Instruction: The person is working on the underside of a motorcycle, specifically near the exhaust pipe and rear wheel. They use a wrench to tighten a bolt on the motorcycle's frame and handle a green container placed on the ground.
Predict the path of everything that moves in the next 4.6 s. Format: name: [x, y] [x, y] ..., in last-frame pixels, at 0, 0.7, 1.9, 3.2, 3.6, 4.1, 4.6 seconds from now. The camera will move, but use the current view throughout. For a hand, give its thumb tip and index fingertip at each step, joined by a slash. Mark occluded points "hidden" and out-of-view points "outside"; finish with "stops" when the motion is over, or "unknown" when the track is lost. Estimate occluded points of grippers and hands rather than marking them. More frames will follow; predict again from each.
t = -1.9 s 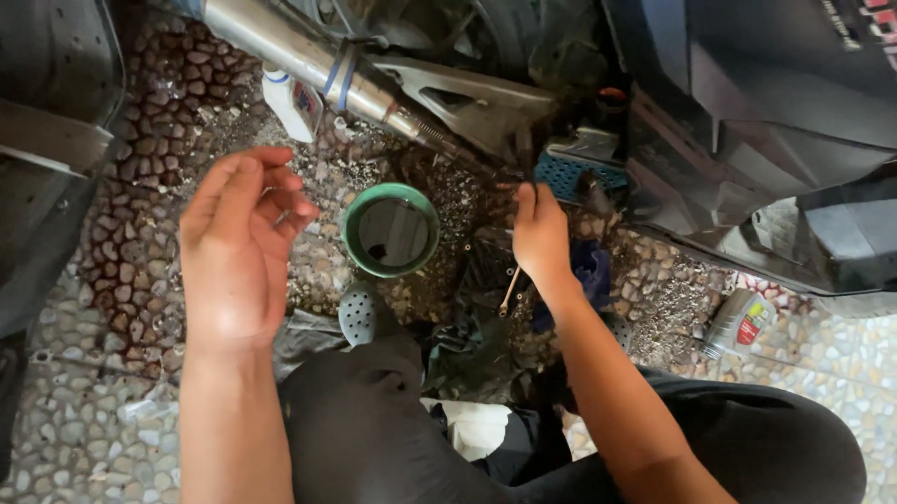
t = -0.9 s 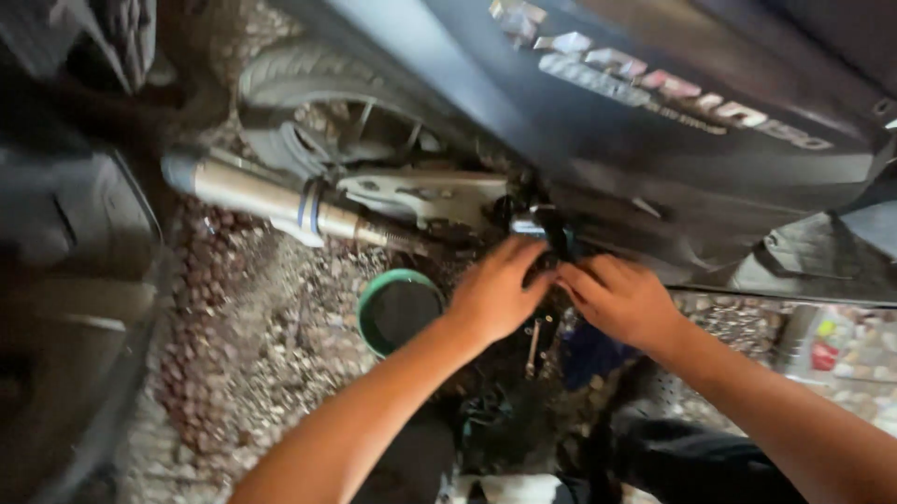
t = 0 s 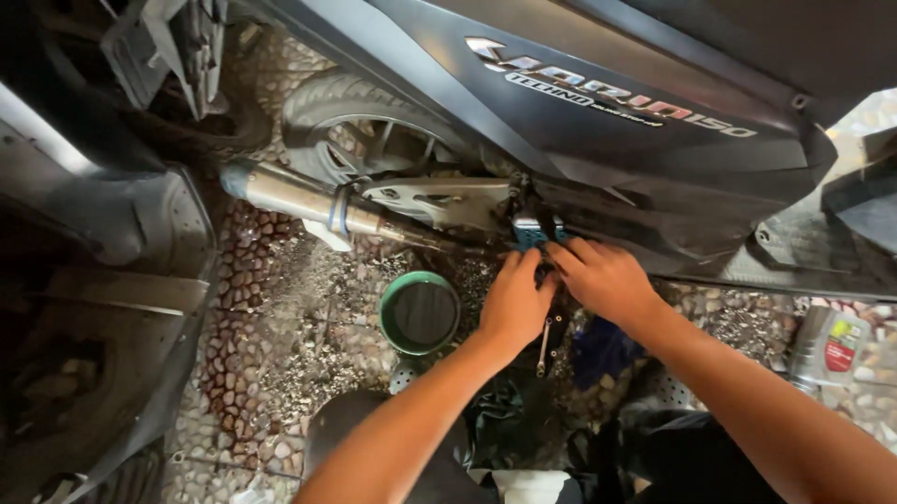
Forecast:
dark socket wrench: [545, 231] [552, 246] [555, 237] [523, 214] [556, 239] [554, 237] [499, 260]
left hand: [555, 274]/[539, 256] [558, 284]/[537, 283] [517, 313]/[511, 302] [512, 319]/[511, 295] [507, 318]/[505, 295] [503, 313]/[498, 291] [467, 286]/[452, 264]
right hand: [561, 271]/[550, 249] [561, 272]/[558, 254] [552, 264]/[552, 252] [519, 258]/[520, 240] [545, 257]/[558, 257] [543, 258]/[551, 253] [523, 291]/[507, 288]

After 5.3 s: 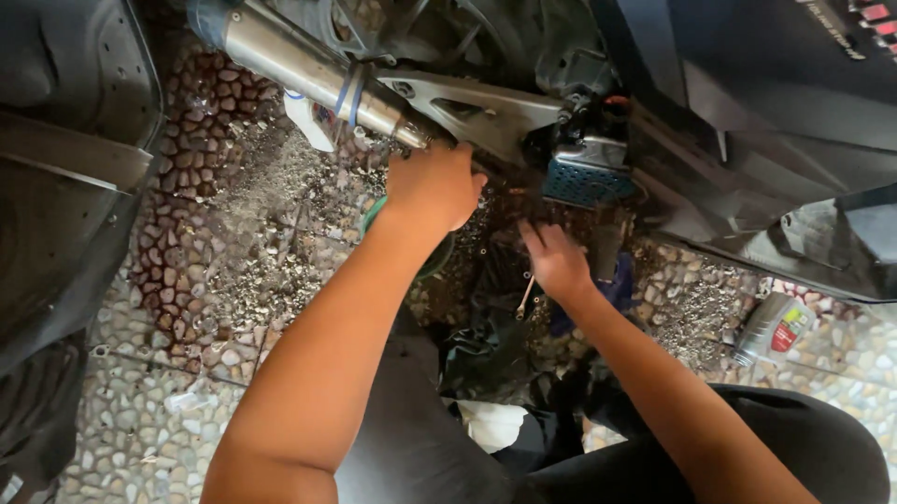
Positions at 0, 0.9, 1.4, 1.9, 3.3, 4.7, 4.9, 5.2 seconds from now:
dark socket wrench: hidden [543, 204] [564, 231] [584, 254] [600, 248] hidden hidden hidden
left hand: [480, 182]/[459, 160] [482, 185]/[460, 164] [485, 190]/[468, 159] [482, 203]/[457, 171] [543, 281]/[527, 240] [527, 267]/[518, 224] stops
right hand: [532, 242]/[529, 222] [535, 229]/[536, 217] [552, 235]/[561, 221] [579, 256]/[585, 254] [600, 250]/[603, 248] [570, 226]/[562, 224] [609, 239]/[595, 244] [610, 241]/[601, 249]

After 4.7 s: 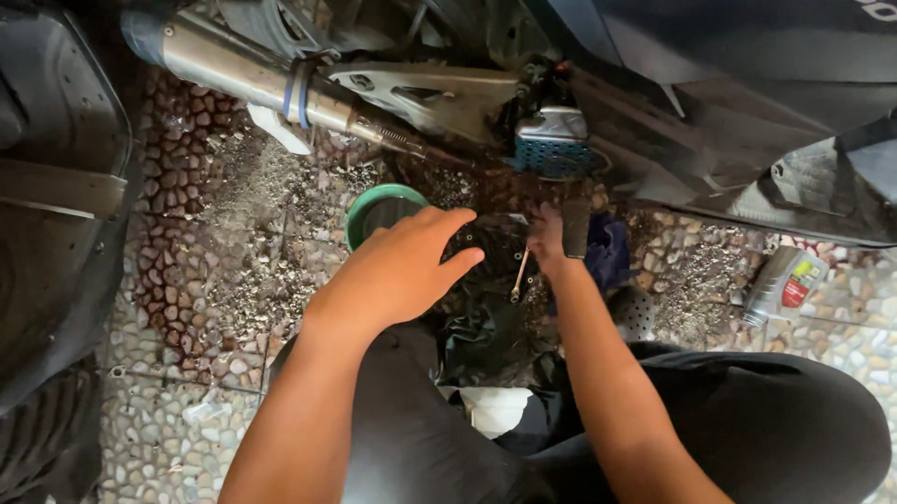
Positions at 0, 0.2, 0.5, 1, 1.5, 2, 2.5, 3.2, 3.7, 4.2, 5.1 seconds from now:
left hand: [475, 256]/[467, 213] [477, 261]/[469, 218] [476, 260]/[468, 218] [473, 259]/[467, 216] [473, 260]/[464, 215] [469, 260]/[461, 216] [465, 259]/[457, 214] [462, 256]/[455, 212] [465, 252]/[454, 209] [432, 222]/[406, 184] [409, 200]/[385, 167]
right hand: [553, 206]/[545, 204] [592, 216]/[579, 221] [592, 218]/[585, 226] [593, 217]/[587, 222] [604, 207]/[593, 213] [589, 217]/[580, 231] [597, 217]/[582, 230] [535, 210]/[532, 216] [547, 201]/[531, 211] [524, 192]/[542, 184] [479, 144]/[478, 126]

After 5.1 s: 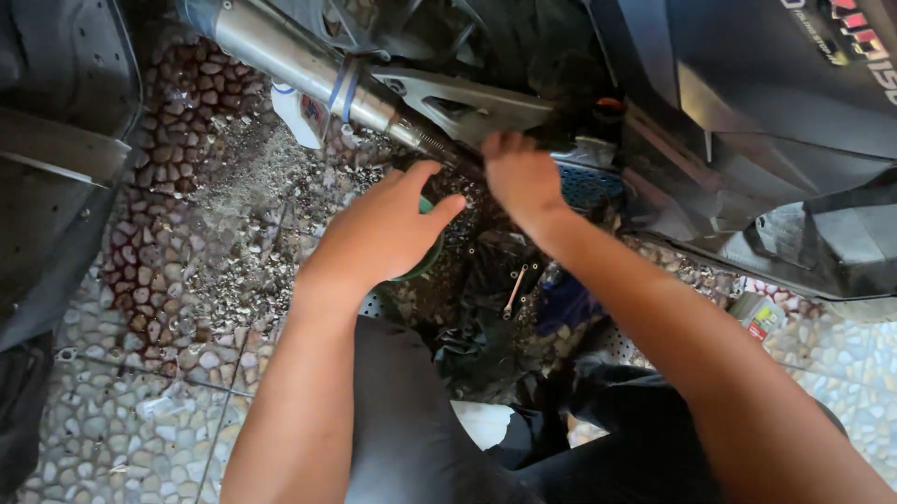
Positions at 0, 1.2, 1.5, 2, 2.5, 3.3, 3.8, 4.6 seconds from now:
dark socket wrench: hidden hidden hidden [578, 186] [582, 204] [616, 243] [587, 242] [600, 218]
left hand: [459, 202]/[431, 166] [466, 209]/[439, 173] [469, 212]/[443, 173] [471, 222]/[447, 183] [477, 229]/[452, 191] [463, 234]/[449, 198] [467, 237]/[456, 203] [470, 240]/[457, 203]
right hand: [502, 158]/[503, 140] [537, 139]/[536, 124] [553, 173]/[552, 156] [570, 183]/[590, 179] [571, 201]/[587, 194] [605, 238]/[625, 233] [570, 241]/[587, 225] [605, 236]/[598, 207]

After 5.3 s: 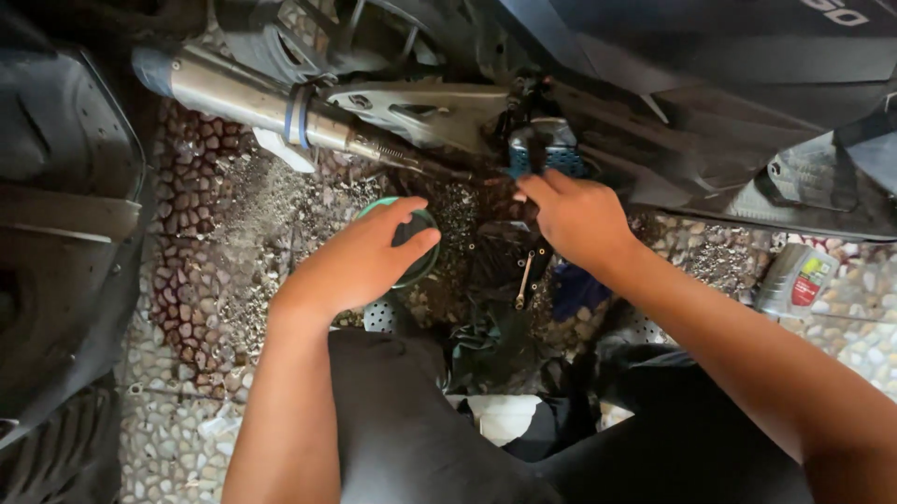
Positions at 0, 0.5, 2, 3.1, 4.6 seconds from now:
dark socket wrench: [535, 161] [530, 174] [488, 226] hidden [546, 260]
right hand: [546, 202]/[529, 183] [537, 217]/[523, 194] [501, 237]/[508, 226] [570, 229]/[574, 213] [546, 290]/[559, 268]

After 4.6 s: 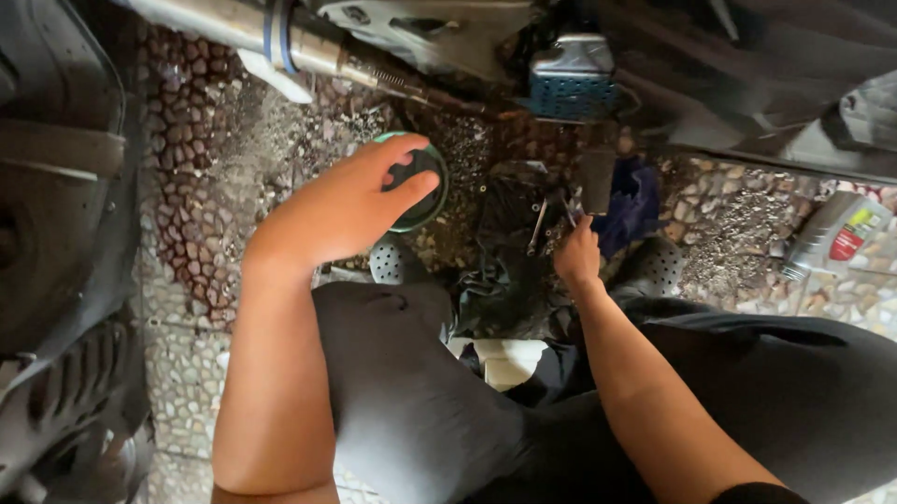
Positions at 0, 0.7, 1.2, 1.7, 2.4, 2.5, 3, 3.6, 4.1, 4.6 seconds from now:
left hand: [432, 184]/[423, 142] [433, 182]/[426, 143] [435, 182]/[428, 141] [440, 181]/[430, 137] [435, 176]/[427, 137] [435, 175]/[427, 140] [426, 170]/[419, 134] [440, 191]/[429, 149] [449, 177]/[446, 140] [459, 193]/[457, 138]
right hand: [564, 240]/[579, 216] [564, 242]/[584, 231] [520, 249]/[530, 247] [524, 247]/[534, 243] [538, 219]/[537, 195] [536, 212]/[536, 194] [550, 221]/[551, 209] [564, 251]/[574, 255] [581, 261]/[587, 249] [593, 224]/[565, 201]

